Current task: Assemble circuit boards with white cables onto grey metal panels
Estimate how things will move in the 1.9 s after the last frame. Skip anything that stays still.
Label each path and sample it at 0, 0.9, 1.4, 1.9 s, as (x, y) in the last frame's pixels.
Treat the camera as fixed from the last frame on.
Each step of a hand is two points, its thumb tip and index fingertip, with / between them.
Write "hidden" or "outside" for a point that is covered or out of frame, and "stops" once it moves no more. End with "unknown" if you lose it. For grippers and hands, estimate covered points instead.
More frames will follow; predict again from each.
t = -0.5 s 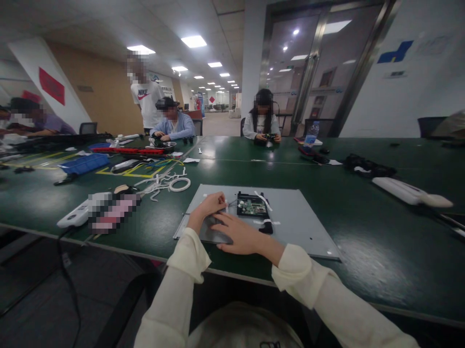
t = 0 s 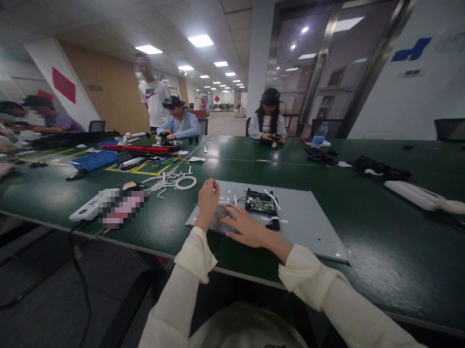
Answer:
grey metal panel: (266, 218) (357, 215) (384, 221) (391, 221)
left hand: (217, 185)/(218, 187) (221, 190)/(222, 189) (223, 192)/(224, 191) (224, 193)/(225, 192)
right hand: (229, 236)/(221, 222) (293, 190)/(297, 184) (317, 188)/(325, 185) (324, 193)/(331, 188)

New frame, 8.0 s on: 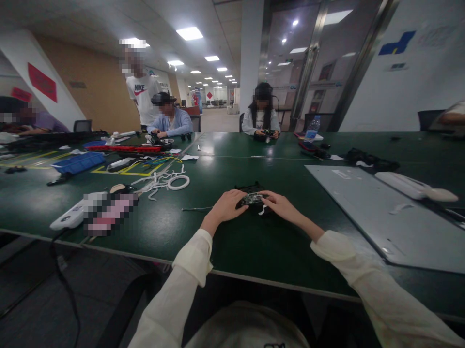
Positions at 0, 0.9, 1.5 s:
left hand: (247, 206)/(249, 195) (221, 184)/(223, 184) (228, 188)/(228, 193)
right hand: (263, 200)/(258, 195) (267, 201)/(263, 189) (267, 199)/(265, 188)

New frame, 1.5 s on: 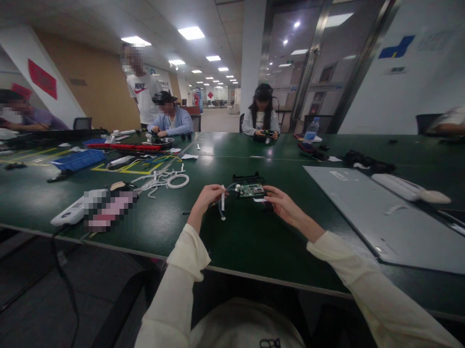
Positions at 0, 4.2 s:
long white tape strip: (396, 208) (232, 204)
left hand: (227, 187)/(227, 192) (246, 203)/(251, 196)
right hand: (265, 199)/(263, 188) (236, 202)/(228, 202)

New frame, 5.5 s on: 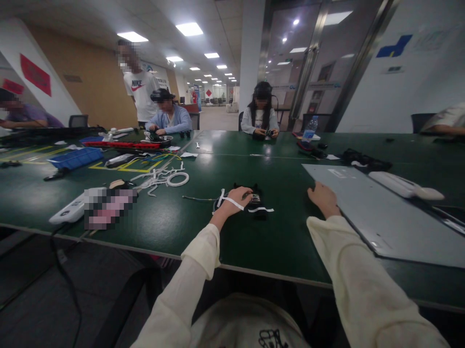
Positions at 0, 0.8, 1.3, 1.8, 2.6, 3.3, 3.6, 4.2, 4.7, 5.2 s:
grey metal panel: (378, 207) (373, 205) (346, 202) (310, 196) (256, 203) (246, 202) stops
green circuit board in black frame with cables: (251, 197) (249, 197) (249, 195) (243, 179) (245, 179) (253, 194) stops
long white tape strip: (234, 202) (232, 203) (230, 201) (221, 194) (224, 194) (236, 202) stops
white strip on black ribbon cable: (262, 209) (261, 209) (261, 209) (257, 189) (259, 189) (264, 207) (264, 206) (265, 205) (263, 204) (260, 198)
left hand: (252, 196)/(253, 192) (251, 207)/(247, 194) (253, 205)/(245, 193) (244, 189)/(238, 178) (246, 188)/(239, 178) (254, 202)/(249, 193) (254, 202)/(251, 192) (254, 202)/(251, 192) (250, 196)/(251, 192) (251, 197)/(250, 191)
right hand: (312, 190)/(316, 188) (310, 187)/(310, 184) (293, 185)/(290, 183) (268, 188)/(263, 190) (240, 228)/(235, 231) (237, 235)/(234, 239) (235, 237)/(234, 238) (271, 187)/(266, 185) (266, 204)/(267, 208) (265, 199)/(266, 199)

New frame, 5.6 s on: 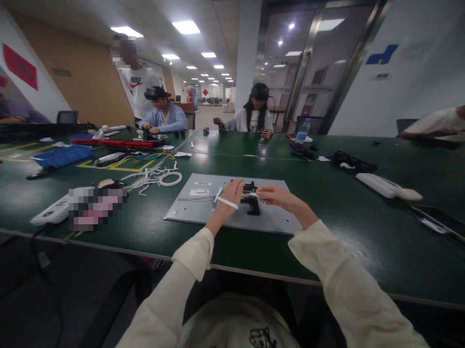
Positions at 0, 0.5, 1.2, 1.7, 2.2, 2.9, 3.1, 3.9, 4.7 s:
long white tape strip: (227, 202) (233, 204) (236, 208) (233, 205) (228, 204) (261, 162) (261, 165) (254, 186) (255, 188)
white strip on black ribbon cable: (251, 194) (256, 200) (254, 204) (256, 204) (257, 204) (257, 205) (257, 205) hidden hidden
left hand: (242, 185)/(245, 184) (252, 197)/(247, 202) (250, 204)/(246, 206) (246, 204)/(240, 205) (238, 198)/(236, 198) (231, 190)/(229, 191) (232, 189)/(230, 191) (245, 183)/(249, 178) (250, 186)/(250, 187)
right hand: (256, 195)/(256, 196) (260, 202)/(260, 202) (261, 201)/(260, 198) (269, 199)/(267, 195) (240, 205)/(241, 203) (275, 175)/(274, 172) (273, 177)/(271, 173) (261, 190)/(259, 184) (259, 193)/(260, 188)

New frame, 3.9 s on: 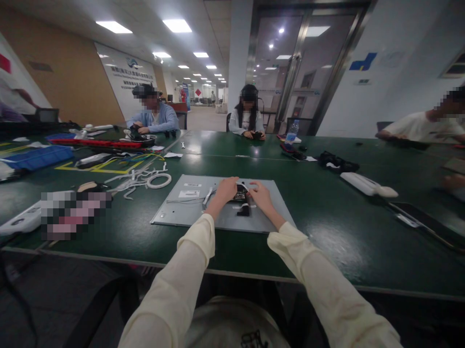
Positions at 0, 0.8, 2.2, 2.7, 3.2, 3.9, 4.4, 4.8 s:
short white tape strip: (208, 195) (208, 195) (207, 196) (208, 192) (211, 185) (229, 187) stops
left hand: (235, 184)/(239, 179) (239, 187)/(240, 188) (210, 189)/(211, 190) (210, 180)/(210, 180) (212, 176)/(209, 176) (228, 182)/(225, 179) (224, 180)/(223, 177) (220, 177)/(219, 178)
right hand: (250, 191)/(249, 185) (249, 194)/(249, 189) (232, 204)/(226, 196) (232, 206)/(226, 198) (230, 203)/(226, 195) (231, 194)/(231, 196) (233, 194)/(233, 196) (238, 190)/(238, 193)

